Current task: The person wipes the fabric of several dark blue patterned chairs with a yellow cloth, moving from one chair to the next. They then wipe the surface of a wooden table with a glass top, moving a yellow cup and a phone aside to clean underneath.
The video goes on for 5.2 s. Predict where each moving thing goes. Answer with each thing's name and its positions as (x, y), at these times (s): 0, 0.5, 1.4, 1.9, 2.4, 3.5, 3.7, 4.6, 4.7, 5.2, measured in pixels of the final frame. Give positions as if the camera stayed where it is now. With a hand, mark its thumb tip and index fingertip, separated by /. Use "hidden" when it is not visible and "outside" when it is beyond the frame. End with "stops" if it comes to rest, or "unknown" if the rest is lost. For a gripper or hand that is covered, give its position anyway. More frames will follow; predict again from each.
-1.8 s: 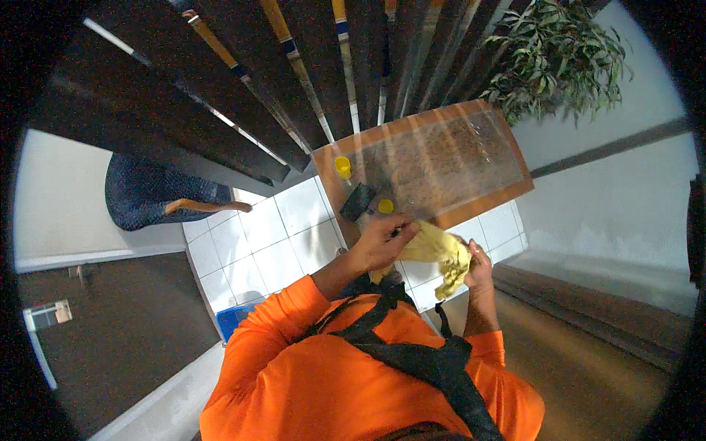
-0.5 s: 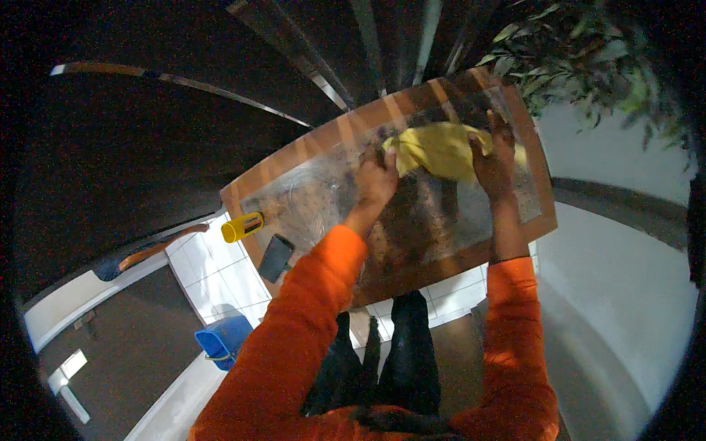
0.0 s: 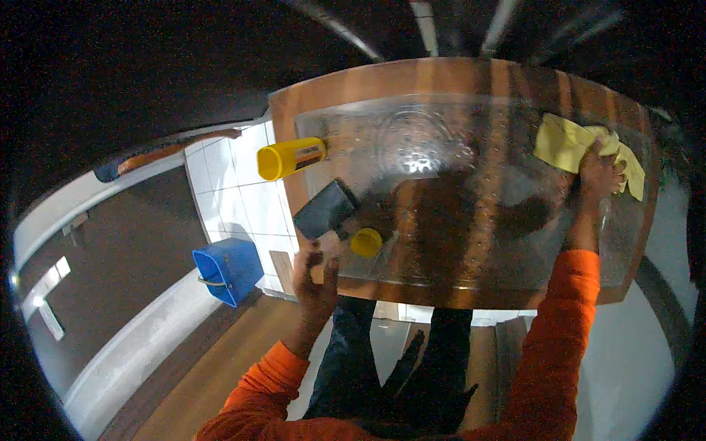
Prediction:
yellow cloth: (582, 148) (408, 73) (332, 111) (452, 88) (503, 85) (519, 67) (578, 79) (643, 125) (640, 120) (642, 100)
tall yellow cup-like container: (290, 158) (291, 157) (274, 193) (298, 155) (301, 144) (306, 151) stops
left hand: (337, 259)/(316, 241) (315, 165)/(276, 144) (291, 204)/(258, 183) (321, 162)/(285, 141) (321, 160)/(270, 132) (296, 177)/(297, 178) (284, 180)/(290, 179) (265, 189)/(267, 189) (265, 189)/(267, 190) (273, 192)/(275, 193)
right hand: (593, 141)/(617, 149) (401, 86)/(403, 65) (342, 92)/(338, 78) (469, 83)/(478, 59) (512, 97)/(514, 69) (533, 91)/(526, 64) (584, 101)/(583, 78) (643, 126)/(647, 121) (645, 119)/(648, 115) (630, 111)/(633, 108)

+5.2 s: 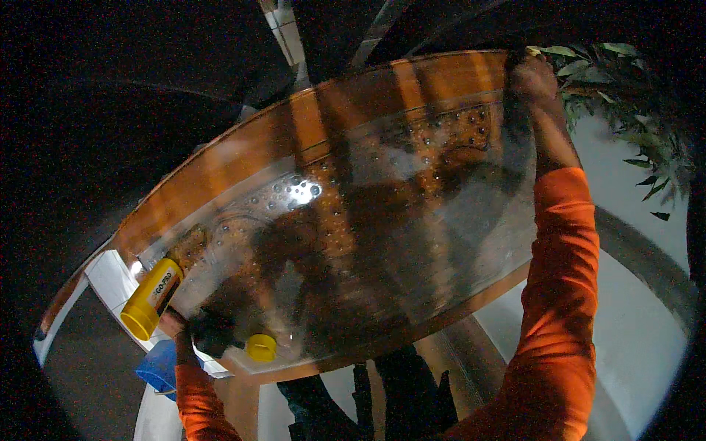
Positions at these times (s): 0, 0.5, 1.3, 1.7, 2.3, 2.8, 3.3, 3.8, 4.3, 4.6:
yellow cloth: (532, 52) (507, 63) (369, 104) (220, 174) (132, 229) (129, 233) (147, 215) (191, 191) (377, 101) (486, 77)
left hand: (162, 304)/(165, 302) (170, 295)/(172, 293) (167, 290)/(176, 287) (165, 288)/(179, 283) (169, 285)/(176, 287) (171, 283)/(176, 285) (170, 284)/(176, 286) (163, 288)/(176, 288) (170, 291)/(171, 290) (160, 304)/(161, 304)
right hand: (516, 69)/(520, 63) (511, 66)/(513, 52) (356, 85)/(380, 73) (206, 162)/(213, 153) (136, 231)/(131, 225) (128, 235)/(125, 223) (147, 213)/(144, 200) (183, 185)/(194, 164) (373, 81)/(381, 65) (484, 56)/(484, 47)

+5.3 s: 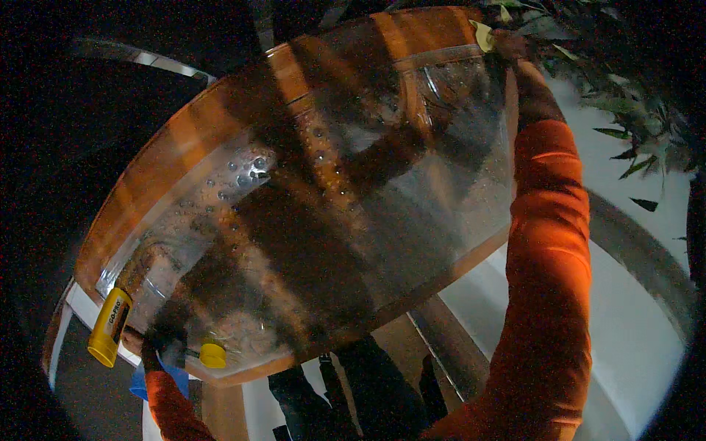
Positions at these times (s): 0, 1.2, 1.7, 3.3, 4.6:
yellow cloth: (483, 36) (504, 209) (406, 276) (170, 349) (194, 306)
left hand: (126, 321)/(126, 320) (128, 295)/(122, 297) (141, 263)/(133, 264) (168, 351)/(168, 339) (205, 325)/(192, 313)
right hand: (489, 36)/(494, 32) (499, 212)/(496, 219) (406, 273)/(404, 272) (192, 359)/(193, 341) (313, 326)/(314, 317)

